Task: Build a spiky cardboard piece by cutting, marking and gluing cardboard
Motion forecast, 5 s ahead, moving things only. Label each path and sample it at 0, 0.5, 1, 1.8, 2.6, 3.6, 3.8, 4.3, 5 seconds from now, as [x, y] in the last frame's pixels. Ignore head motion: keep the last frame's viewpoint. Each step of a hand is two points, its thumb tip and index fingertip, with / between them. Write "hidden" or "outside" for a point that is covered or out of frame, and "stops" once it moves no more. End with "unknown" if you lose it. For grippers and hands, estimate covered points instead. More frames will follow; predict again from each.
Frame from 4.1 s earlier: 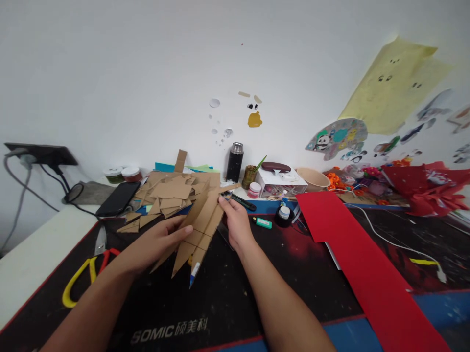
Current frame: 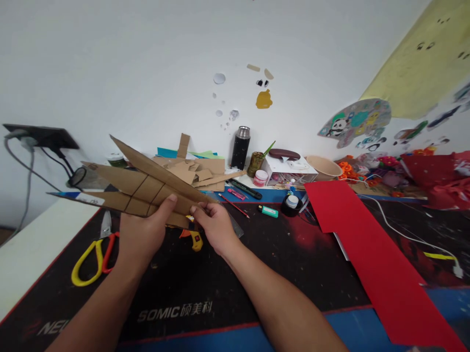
spiky three-pronged cardboard piece: [151, 193] [149, 190] [176, 188] [187, 211] [181, 216] stops
left hand: [177, 193]/[168, 191] [170, 187]/[155, 179] [154, 181]/[160, 171] [186, 204]/[180, 208] [191, 186]/[187, 179] [191, 191]/[184, 184] [191, 190]/[184, 183] [193, 193]/[185, 185] [186, 190]/[177, 186]
right hand: [188, 207]/[192, 213] [191, 203]/[196, 207] [212, 190]/[211, 193] [214, 186]/[212, 196] [183, 220]/[179, 218] [182, 221]/[183, 224] [182, 221]/[182, 223] [184, 221]/[185, 223] [186, 215]/[181, 212]

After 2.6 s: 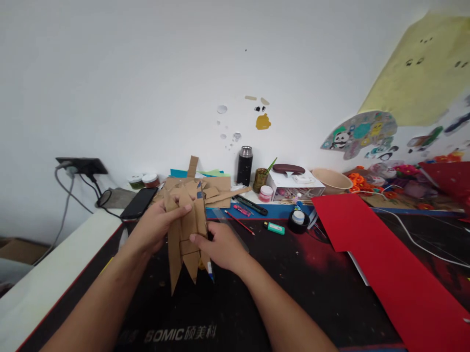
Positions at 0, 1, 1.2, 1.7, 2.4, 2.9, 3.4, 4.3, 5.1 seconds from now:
left hand: [196, 205]/[194, 198] [197, 209]/[192, 202] [197, 208]/[192, 201] [198, 211]/[192, 203] [192, 208]/[185, 204] [189, 208]/[186, 202] [189, 209]/[186, 200] [201, 209]/[196, 202] [201, 209]/[196, 198]
right hand: [189, 237]/[187, 235] [189, 238]/[190, 241] [189, 238]/[189, 240] [191, 238]/[192, 240] [193, 232]/[188, 229] [192, 234]/[186, 229] [191, 234]/[188, 231] [190, 237]/[190, 241] [190, 239]/[192, 245]

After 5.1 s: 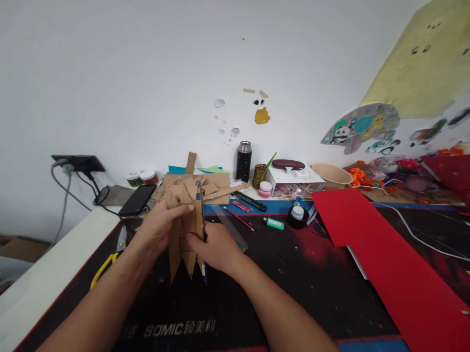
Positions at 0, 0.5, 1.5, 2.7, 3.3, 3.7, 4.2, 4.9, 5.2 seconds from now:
spiky three-pronged cardboard piece: [187, 231] [187, 230] [189, 228] [188, 229] [193, 225] [209, 205] [197, 205] [178, 241] [185, 242]
left hand: [198, 206]/[194, 195] [199, 204]/[194, 194] [195, 203]/[190, 195] [198, 205]/[190, 194] [199, 209]/[196, 195] [196, 233]/[197, 230] [172, 205]/[172, 207] [168, 208]/[164, 216] [176, 207]/[175, 205]
right hand: [188, 235]/[191, 241] [188, 232]/[188, 237] [189, 230]/[181, 224] [188, 232]/[185, 239] [195, 220]/[188, 219] [210, 203]/[205, 205] [212, 203]/[200, 211] [187, 231]/[184, 228] [192, 228]/[188, 229]

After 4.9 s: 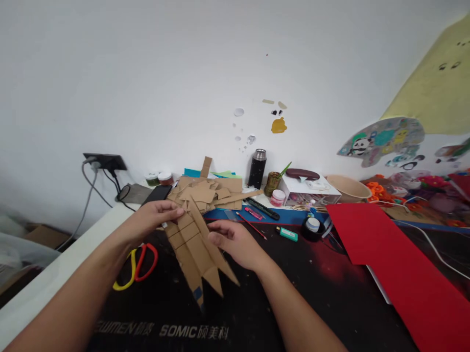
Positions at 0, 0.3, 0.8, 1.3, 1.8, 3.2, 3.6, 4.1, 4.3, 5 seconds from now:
spiky three-pronged cardboard piece: [195, 242] [201, 245] [201, 244] [201, 245] [211, 250] [212, 255] stops
left hand: [187, 209]/[182, 218] [195, 209]/[192, 208] [204, 219]/[202, 215] [209, 218]/[203, 215] [215, 225]/[213, 216] [218, 223]/[209, 216] stops
right hand: [206, 233]/[201, 231] [208, 231]/[204, 232] [204, 235]/[199, 231] [205, 235]/[202, 235] [214, 222]/[208, 217] [216, 221]/[212, 214] stops

